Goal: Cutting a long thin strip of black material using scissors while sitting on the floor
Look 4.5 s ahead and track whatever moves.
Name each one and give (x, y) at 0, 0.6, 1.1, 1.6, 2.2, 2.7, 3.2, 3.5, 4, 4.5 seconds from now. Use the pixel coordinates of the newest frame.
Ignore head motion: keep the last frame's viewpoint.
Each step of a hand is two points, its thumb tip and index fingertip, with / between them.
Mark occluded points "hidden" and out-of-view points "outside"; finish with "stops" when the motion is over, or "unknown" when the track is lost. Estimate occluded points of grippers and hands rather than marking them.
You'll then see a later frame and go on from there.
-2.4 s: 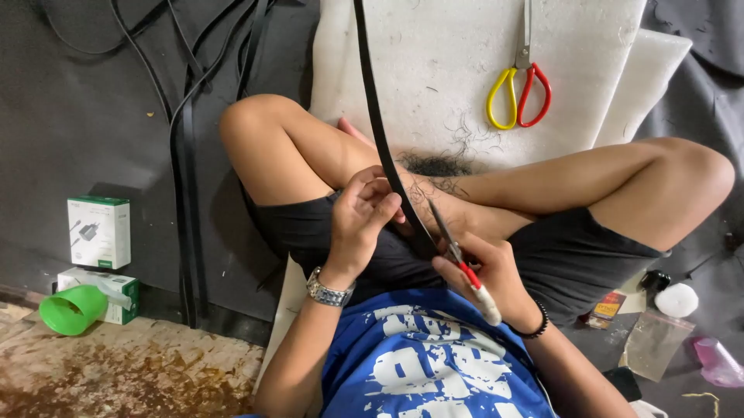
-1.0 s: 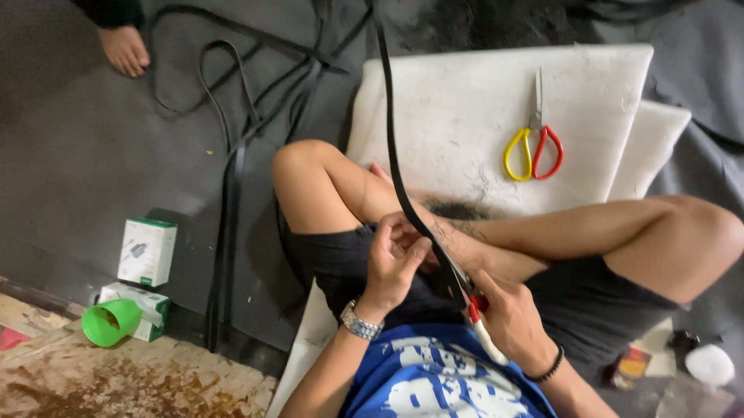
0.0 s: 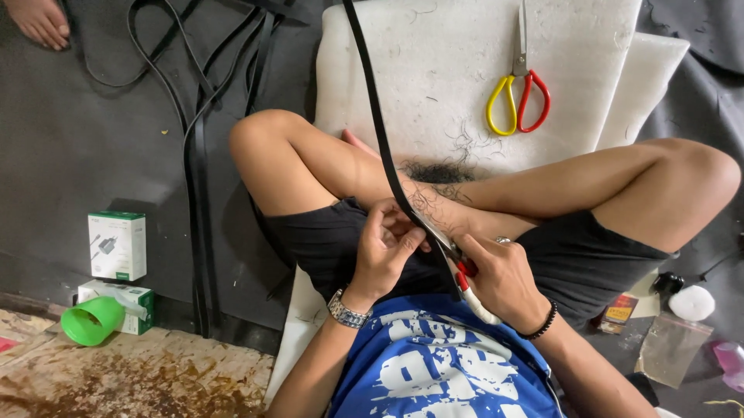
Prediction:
long thin black strip: (386, 157) (398, 156) (380, 170) (381, 173) (394, 177) (401, 179) (377, 185) (390, 193) (398, 195) (408, 200)
scissors with red and white wrapped handles: (458, 272) (473, 268) (467, 269) (464, 272) (464, 266) (483, 254) (493, 256) (465, 274) (464, 268) (468, 265)
left hand: (423, 231)/(410, 210) (430, 234)/(418, 210) (409, 207)/(397, 196) (411, 212)/(401, 200) (426, 227)/(417, 215) (433, 232)/(422, 218) (398, 208)/(393, 194) (414, 218)/(401, 201) (423, 225)/(409, 202) (430, 227)/(415, 205)
right hand: (449, 263)/(467, 261) (444, 262)/(457, 270) (449, 260)/(450, 241) (451, 262)/(468, 261) (454, 258)/(472, 261) (456, 247)/(470, 260) (464, 252)/(469, 245) (445, 264)/(453, 253) (448, 258)/(461, 254) (450, 259)/(468, 253)

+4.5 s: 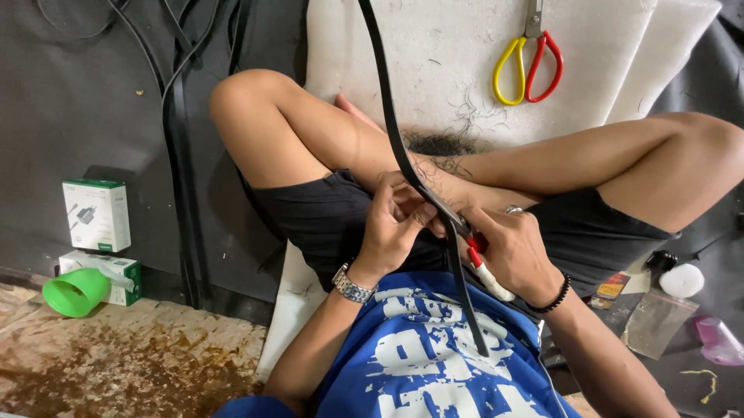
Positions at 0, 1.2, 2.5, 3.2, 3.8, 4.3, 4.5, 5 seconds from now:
long thin black strip: (410, 176) (393, 166) (408, 172) (418, 170) (392, 169) (405, 174) stops
scissors with red and white wrapped handles: (471, 246) (514, 234) (472, 243) (498, 240) (498, 255) (476, 248) stops
left hand: (433, 205)/(418, 183) (399, 172)/(397, 162) (428, 199)/(423, 195) (439, 197)/(435, 194) (400, 179)/(394, 176) (423, 196)/(415, 194) (425, 197)/(416, 197) (428, 201)/(421, 199)
right hand: (452, 239)/(472, 233) (489, 232)/(493, 230) (458, 236)/(476, 231) (464, 232)/(471, 230) (481, 255)/(490, 241) (463, 242)/(480, 243) (468, 243)/(482, 239) (472, 242)/(481, 240)

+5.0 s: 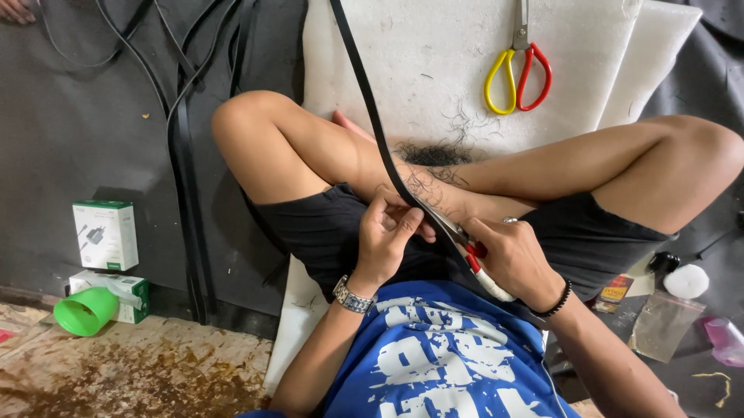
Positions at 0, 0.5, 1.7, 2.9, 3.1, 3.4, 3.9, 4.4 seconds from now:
long thin black strip: (398, 183) (404, 185) (395, 185) (388, 179) (381, 178) (386, 180) (389, 185) (396, 184)
scissors with red and white wrapped handles: (468, 251) (471, 253) (465, 254) (485, 245) (505, 236) (462, 256) stops
left hand: (419, 209)/(413, 207) (423, 214)/(418, 211) (411, 204)/(406, 198) (389, 184)/(387, 181) (384, 183)/(379, 180) (392, 189)/(389, 187) (400, 198)/(397, 196) (414, 206)/(412, 206)
right hand: (466, 248)/(474, 245) (458, 242)/(475, 245) (453, 245)/(471, 247) (458, 244)/(477, 256) (472, 234)/(489, 258) (449, 251)/(463, 239) (449, 244)/(470, 248) (452, 245)/(471, 247)

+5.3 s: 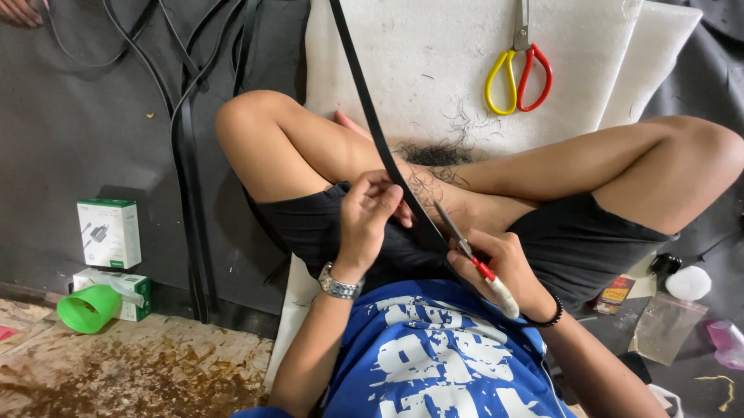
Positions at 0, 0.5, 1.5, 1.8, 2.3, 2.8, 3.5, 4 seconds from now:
scissors with red and white wrapped handles: (478, 265) (462, 256) (483, 248) (489, 245) (463, 251) (466, 252) (480, 249) (464, 251)
left hand: (397, 189)/(396, 182) (406, 198)/(401, 194) (428, 216)/(425, 211) (397, 188)/(396, 182) (413, 200)/(409, 193) (423, 208)/(418, 204) (398, 188)/(396, 180) (415, 201)/(408, 194)
right hand: (447, 257)/(465, 266) (447, 244)/(466, 245) (450, 241)/(469, 249) (455, 238)/(465, 259) (449, 245)/(465, 242) (453, 243)/(472, 246) (446, 246)/(459, 256) (447, 242)/(465, 240)

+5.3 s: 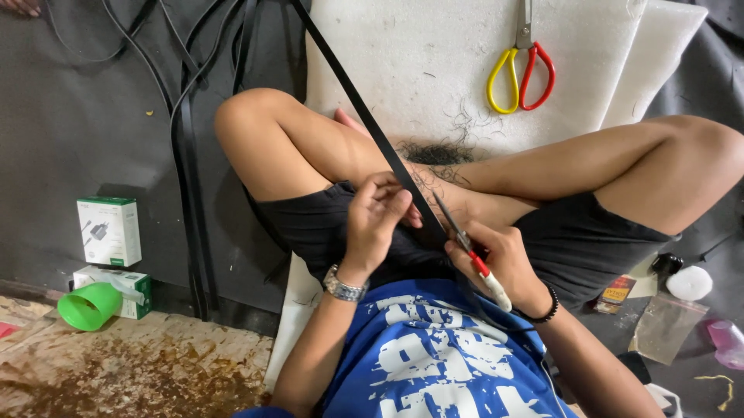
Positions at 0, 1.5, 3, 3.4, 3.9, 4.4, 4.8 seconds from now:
long thin black strip: (408, 185) (404, 193) (418, 202) (424, 206) (420, 203) (423, 201) (455, 232)
scissors with red and white wrapped handles: (474, 258) (484, 246) (469, 255) (470, 254) (488, 259) (513, 272) (496, 262)
left hand: (406, 193)/(403, 182) (411, 202)/(407, 195) (422, 205)/(408, 181) (431, 213)/(418, 184) (403, 184)/(377, 151) (408, 181)/(389, 154) (444, 221)/(432, 193)
right hand: (446, 246)/(465, 256) (456, 237)/(464, 243) (457, 244)/(472, 245) (456, 244)/(471, 245) (452, 248)/(456, 264) (484, 272)/(491, 269) (472, 260)/(484, 263)

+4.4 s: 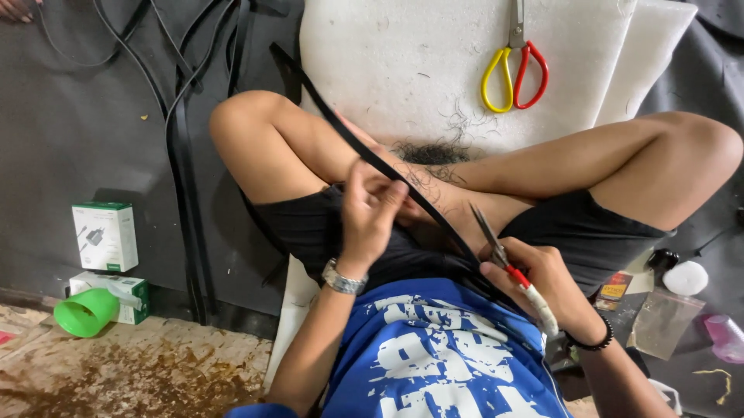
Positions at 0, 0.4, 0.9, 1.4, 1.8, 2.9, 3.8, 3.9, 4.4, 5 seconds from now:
long thin black strip: (421, 201) (453, 231) (432, 218) (440, 216) (444, 219) (434, 214) (435, 209) (438, 213) stops
scissors with red and white wrapped handles: (511, 271) (494, 260) (492, 245) (474, 249) (472, 251) (498, 242) (469, 249) (468, 248) (467, 246) (486, 243)
left hand: (405, 181)/(387, 155) (442, 221)/(429, 192) (399, 189)/(382, 157) (424, 197)/(411, 165) (431, 205)/(420, 172) (410, 185)/(398, 149) (422, 192)/(407, 158) (427, 196)/(413, 161) (430, 202)/(418, 166) (427, 200)/(412, 161)
right hand: (482, 270)/(489, 267) (470, 258)/(482, 261) (478, 235)/(486, 224) (461, 240)/(471, 237) (460, 237)/(473, 238) (468, 229)/(475, 224) (457, 239)/(472, 239) (450, 241)/(472, 239) (452, 241)/(470, 236) (456, 234)/(472, 250)

